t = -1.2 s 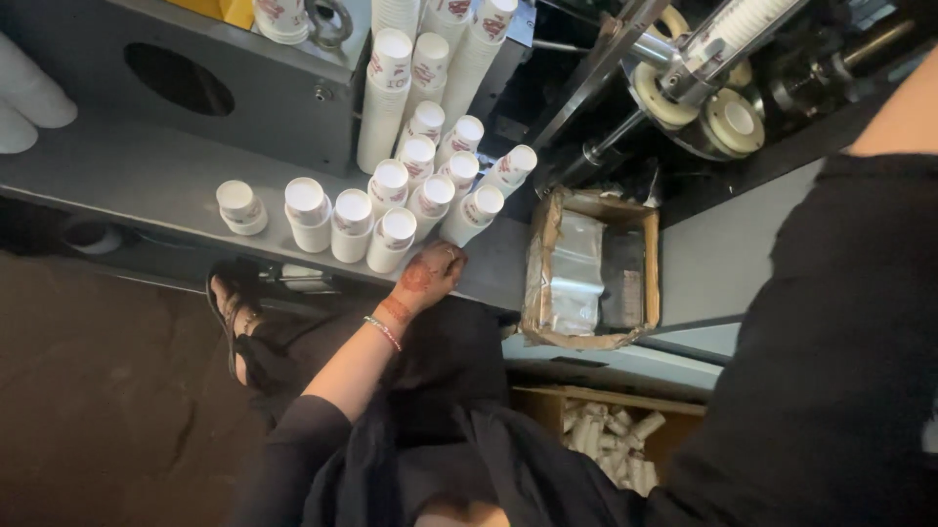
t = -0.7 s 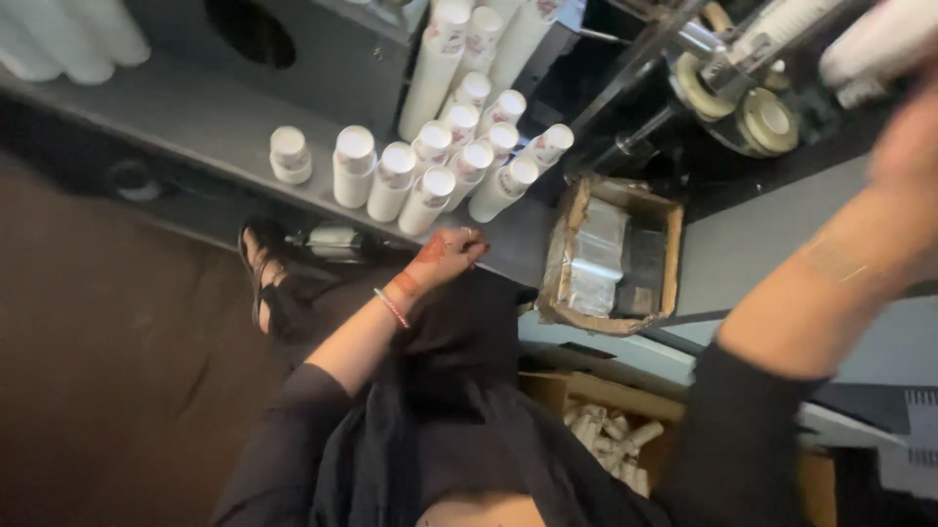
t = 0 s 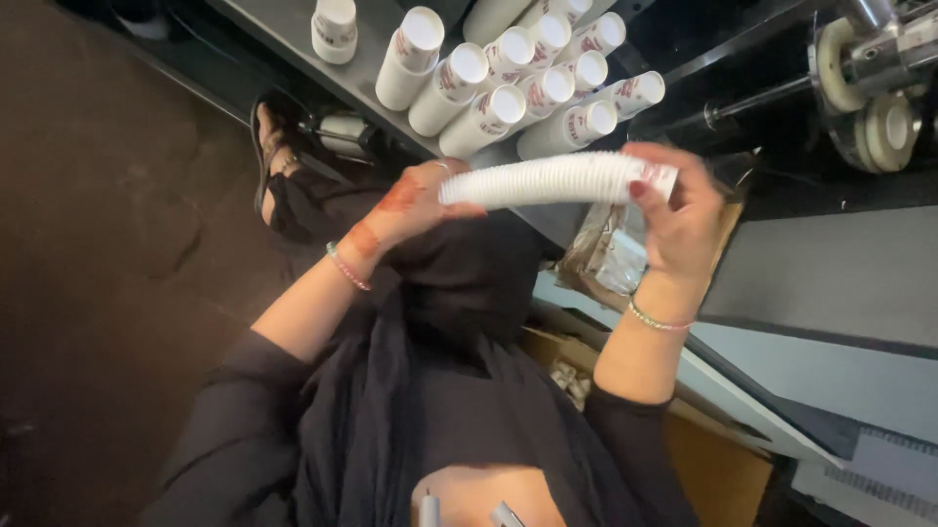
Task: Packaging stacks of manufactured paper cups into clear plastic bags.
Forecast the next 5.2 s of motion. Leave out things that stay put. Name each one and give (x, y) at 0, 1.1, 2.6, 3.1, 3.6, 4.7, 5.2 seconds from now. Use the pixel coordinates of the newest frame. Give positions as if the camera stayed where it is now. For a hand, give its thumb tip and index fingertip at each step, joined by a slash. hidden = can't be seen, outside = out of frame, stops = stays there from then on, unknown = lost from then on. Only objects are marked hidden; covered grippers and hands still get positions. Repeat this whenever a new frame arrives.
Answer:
long stack of white printed paper cups: (560, 180) (522, 160) (559, 231) (543, 213) (483, 127) (380, 91) outside
small white printed paper cup: hidden hidden (519, 209) (497, 201) (436, 157) hidden hidden
left hand: (480, 206)/(468, 171) (494, 185)/(486, 203) (479, 222)/(491, 226) (457, 213)/(467, 217) (403, 180)/(421, 177) (399, 145)/(413, 148) outside
right hand: (633, 186)/(645, 154) (526, 186)/(565, 142) (560, 239)/(627, 185) (535, 235)/(610, 168) (505, 153)/(580, 84) (424, 128)/(444, 63) (289, 13)/outside

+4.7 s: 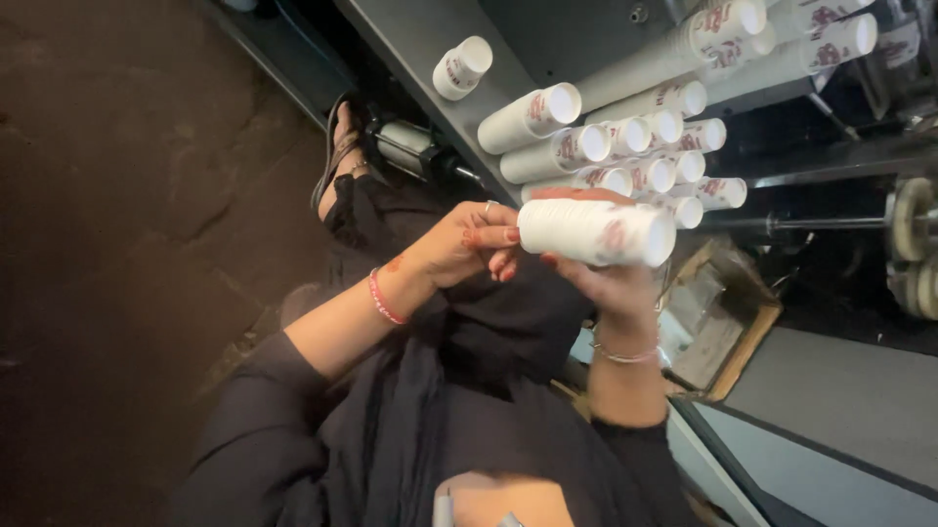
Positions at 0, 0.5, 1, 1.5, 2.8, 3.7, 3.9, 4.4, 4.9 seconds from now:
long stack of white printed paper cups: (596, 233) (470, 62) (453, 80) (453, 220) (679, 288) (679, 288) (679, 288) (679, 288) (694, 299)
short stack of white paper cups: hidden hidden hidden hidden (496, 271) (480, 277) (479, 270) (467, 277) (504, 301)
left hand: (508, 223)/(519, 228) outside unknown
right hand: (555, 227)/(594, 178) (444, 81)/(485, 41) (425, 111)/(462, 63) (433, 216)/(448, 173) (674, 296)/(708, 283) (799, 175)/(865, 149) unknown

